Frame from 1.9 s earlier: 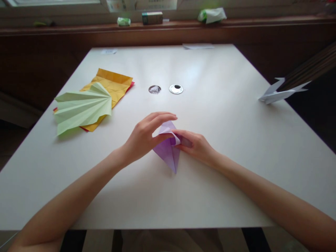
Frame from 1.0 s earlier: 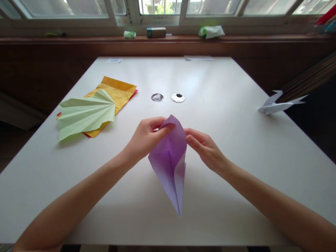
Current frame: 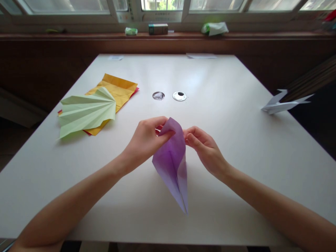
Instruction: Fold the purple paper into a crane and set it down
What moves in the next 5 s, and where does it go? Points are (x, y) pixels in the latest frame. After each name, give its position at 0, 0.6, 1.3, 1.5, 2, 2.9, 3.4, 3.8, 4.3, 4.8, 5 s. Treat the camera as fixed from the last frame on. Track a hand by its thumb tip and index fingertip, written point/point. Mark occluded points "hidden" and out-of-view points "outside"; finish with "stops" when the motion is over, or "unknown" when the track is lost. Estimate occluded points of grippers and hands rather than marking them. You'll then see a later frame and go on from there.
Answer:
purple origami paper: (172, 161) (169, 169) (166, 171) (167, 173) (173, 182) (174, 191) (172, 194) stops
left hand: (172, 132)/(176, 134) (183, 135)/(183, 138) (180, 134)/(186, 134) (181, 133)/(184, 132) (185, 135)/(171, 135) (181, 135)/(169, 135) (189, 149)/(187, 134) (189, 143)/(185, 142) (187, 138)/(189, 139) stops
right hand: (186, 134)/(185, 142) (177, 147)/(179, 136) (179, 145)/(171, 138) (179, 145)/(170, 138) (178, 147)/(171, 140) (177, 152)/(178, 152) (179, 149)/(180, 154) (178, 151)/(186, 157) (177, 153)/(186, 158) stops

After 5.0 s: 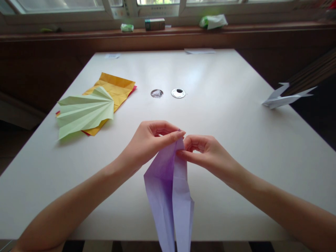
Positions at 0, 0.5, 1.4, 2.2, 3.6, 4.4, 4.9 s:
purple origami paper: (170, 190) (171, 193) (171, 193) (173, 192) (168, 186) (171, 157) (172, 152)
left hand: (187, 134)/(185, 136) (185, 133)/(180, 138) (186, 134)/(181, 138) (187, 134)/(182, 138) (186, 141)/(186, 144) (179, 136)/(184, 138) (175, 137)/(181, 137)
right hand: (177, 152)/(185, 157) (177, 155)/(183, 159) (176, 159)/(183, 163) (177, 157)/(182, 162) (181, 150)/(181, 156) (180, 138)/(179, 140) (181, 137)/(181, 139)

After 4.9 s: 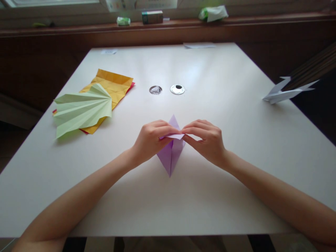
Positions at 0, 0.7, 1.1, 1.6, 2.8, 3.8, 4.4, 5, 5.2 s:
purple origami paper: (172, 149) (171, 149) (171, 149) (172, 149) (173, 135) (164, 153) (164, 153) (167, 140) (168, 138)
left hand: (174, 134)/(181, 134) (173, 131)/(178, 132) (177, 134)/(178, 131) (178, 130)/(177, 130) (167, 151)/(174, 151) (158, 139)/(166, 136) (158, 140)/(165, 137) (168, 172)/(166, 175) (168, 159)/(176, 156)
right hand: (181, 133)/(181, 136) (179, 133)/(179, 134) (180, 133)/(180, 135) (179, 134)/(180, 136) (183, 131)/(181, 134) (176, 147)/(176, 148) (176, 145)/(176, 147) (181, 134)/(179, 137) (181, 135)/(179, 138)

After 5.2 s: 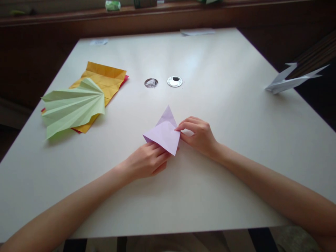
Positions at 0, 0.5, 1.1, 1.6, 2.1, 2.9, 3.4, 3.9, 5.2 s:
purple origami paper: (165, 134) (163, 137) (163, 136) (163, 135) (165, 127) (163, 130) (164, 133) (161, 150) (163, 166)
left hand: (166, 157)/(174, 153) (163, 153)/(171, 145) (162, 153)/(173, 138) (168, 163)/(169, 161) (166, 150)/(173, 139) (157, 153)/(168, 141) (154, 153)/(163, 138) (161, 139)/(163, 135) (170, 144)/(167, 146)
right hand: (180, 130)/(177, 133) (176, 132)/(171, 133) (183, 135)/(172, 133) (181, 134)/(171, 135) (179, 135)/(172, 135) (176, 137)/(172, 136) (177, 134)/(174, 136) (173, 140)/(173, 145) (168, 149)/(183, 155)

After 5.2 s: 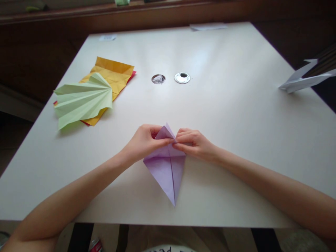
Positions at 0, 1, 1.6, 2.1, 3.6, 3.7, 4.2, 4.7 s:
purple origami paper: (167, 161) (166, 159) (162, 154) (171, 131) stops
left hand: (175, 140)/(172, 142) (172, 133)/(169, 133) (169, 133)/(170, 128) (171, 148)/(178, 141) (168, 149)/(180, 139) (169, 149)/(180, 139) (168, 149)/(178, 140) (170, 148)/(179, 143)
right hand: (173, 145)/(188, 152) (173, 144)/(186, 151) (174, 146)/(181, 149) (183, 132)/(189, 136) (183, 131)/(178, 129) (182, 132)/(178, 130) (185, 133)/(179, 130) (182, 130)/(182, 132)

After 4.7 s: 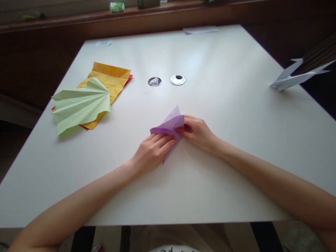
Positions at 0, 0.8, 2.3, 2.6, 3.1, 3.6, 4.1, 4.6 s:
left hand: (168, 147)/(177, 142) (157, 132)/(151, 131) (159, 133)/(158, 134) (158, 134)/(158, 135) (158, 132)/(157, 135) (158, 132)/(158, 136) (160, 135)/(170, 128) (160, 134)/(169, 126)
right hand: (179, 129)/(179, 132) (176, 149)/(181, 149) (172, 138)/(166, 135) (173, 141)/(167, 139) (173, 141)/(167, 136) (173, 141)/(167, 136) (173, 142)/(167, 136) (174, 139)/(168, 133)

